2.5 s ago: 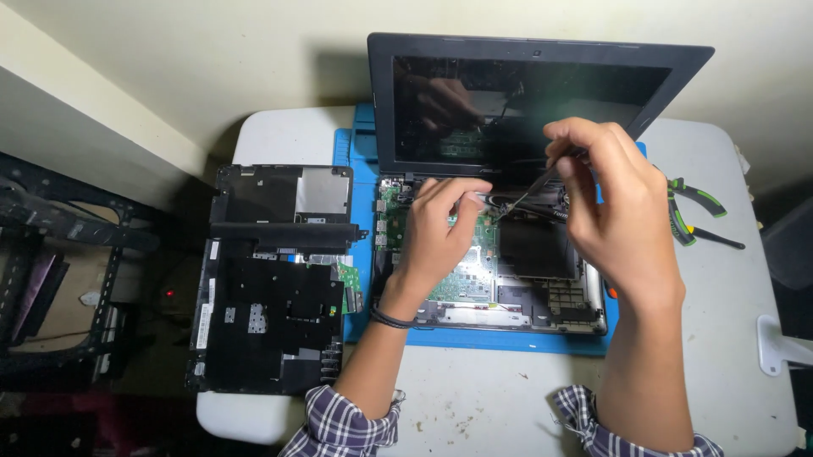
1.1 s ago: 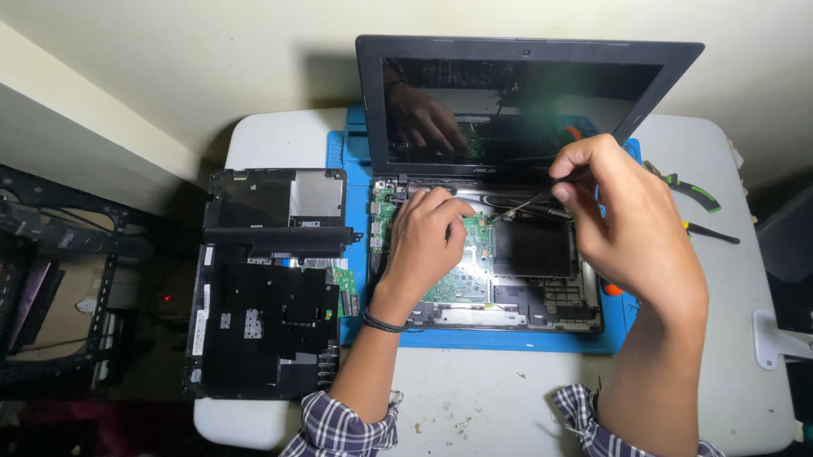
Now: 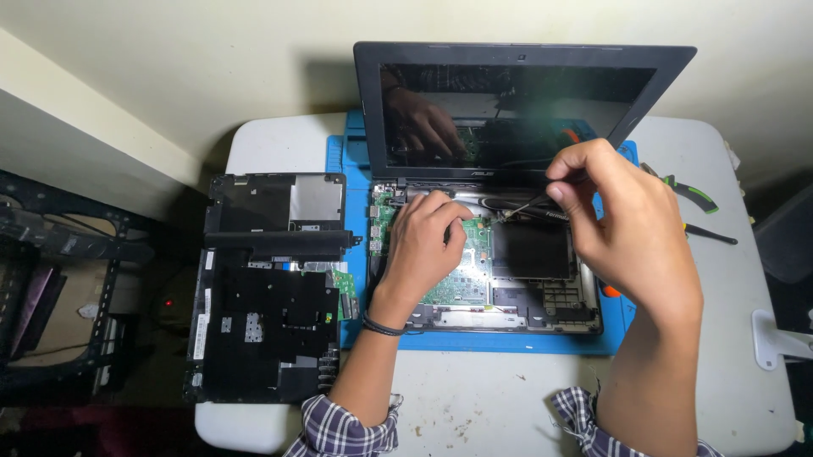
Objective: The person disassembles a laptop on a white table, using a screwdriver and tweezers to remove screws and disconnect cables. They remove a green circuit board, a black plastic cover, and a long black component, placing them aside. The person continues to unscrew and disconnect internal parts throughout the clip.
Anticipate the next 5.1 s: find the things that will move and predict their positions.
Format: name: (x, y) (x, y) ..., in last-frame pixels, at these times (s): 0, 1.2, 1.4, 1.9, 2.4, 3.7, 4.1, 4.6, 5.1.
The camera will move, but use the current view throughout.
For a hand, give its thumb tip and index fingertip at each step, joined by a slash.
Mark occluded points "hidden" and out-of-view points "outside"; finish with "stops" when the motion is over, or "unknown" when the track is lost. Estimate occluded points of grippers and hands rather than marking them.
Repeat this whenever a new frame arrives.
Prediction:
thin black-handled screwdriver: (546, 194) (563, 192) (568, 188) (548, 199) (537, 236) (526, 247) stops
left hand: (456, 220)/(468, 217) (473, 227)/(475, 223) (471, 223)/(472, 222) (496, 230)/(498, 226) (485, 223)/(495, 226) (485, 231)/(497, 231) (486, 231)/(498, 230) (485, 231)/(497, 231) (495, 237)/(506, 236)
right hand: (564, 188)/(564, 182) (592, 181)/(597, 177) (592, 179)/(598, 174) (570, 189)/(570, 188) (553, 223)/(553, 228) (542, 231)/(542, 236) (544, 233)/(543, 238) (545, 230)/(541, 235) (554, 235)/(541, 246)

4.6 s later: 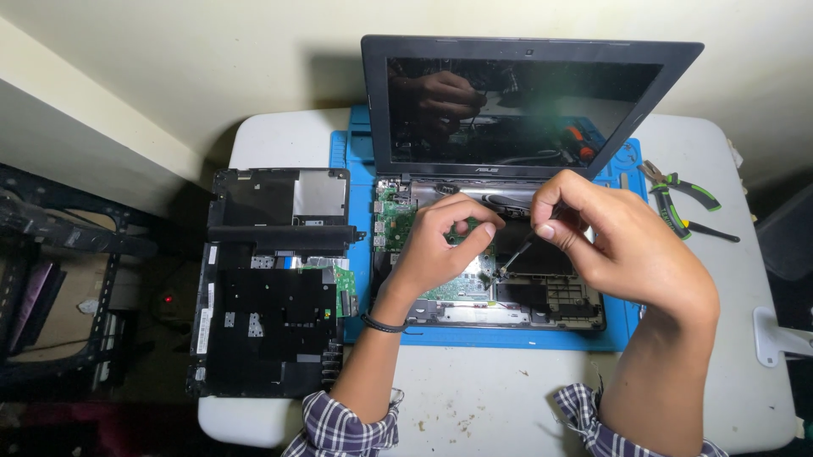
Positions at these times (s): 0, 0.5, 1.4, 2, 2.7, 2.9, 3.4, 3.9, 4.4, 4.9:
left hand: (491, 227)/(502, 227) (500, 233)/(512, 231) (529, 253)/(514, 248) (526, 246)/(534, 235) (530, 248)/(513, 246) (524, 250)/(534, 252) (530, 254)/(531, 249) (533, 258)/(524, 250) (526, 250)/(522, 247) (519, 256)/(514, 244)
right hand: (551, 226)/(548, 230) (560, 231)/(548, 241) (521, 239)/(507, 228) (540, 213)/(537, 219) (520, 244)/(527, 234) (539, 230)/(538, 238) (549, 231)/(538, 238) (556, 241)/(535, 239) (528, 242)/(534, 228) (508, 245)/(531, 225)

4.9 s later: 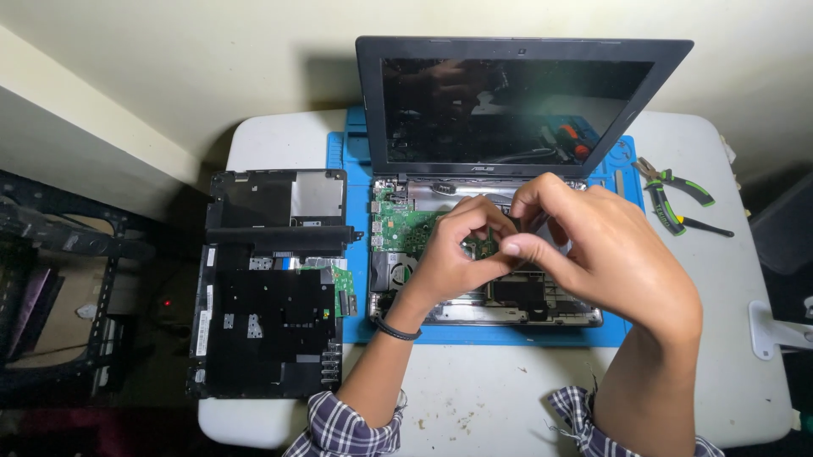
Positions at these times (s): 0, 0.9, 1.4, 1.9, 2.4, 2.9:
thin black-handled screwdriver: (533, 226) (528, 245) (539, 236) (582, 213) (588, 210) (575, 213)
left hand: (515, 253)/(509, 242) (477, 238)/(492, 239) (471, 238)/(489, 234) (499, 254)/(508, 249) (492, 256)/(506, 247) (492, 237)/(495, 234)
right hand: (503, 243)/(525, 223) (540, 228)/(545, 223) (552, 221)/(558, 216) (609, 188)/(624, 188) (617, 182)/(633, 183) (599, 190)/(615, 187)

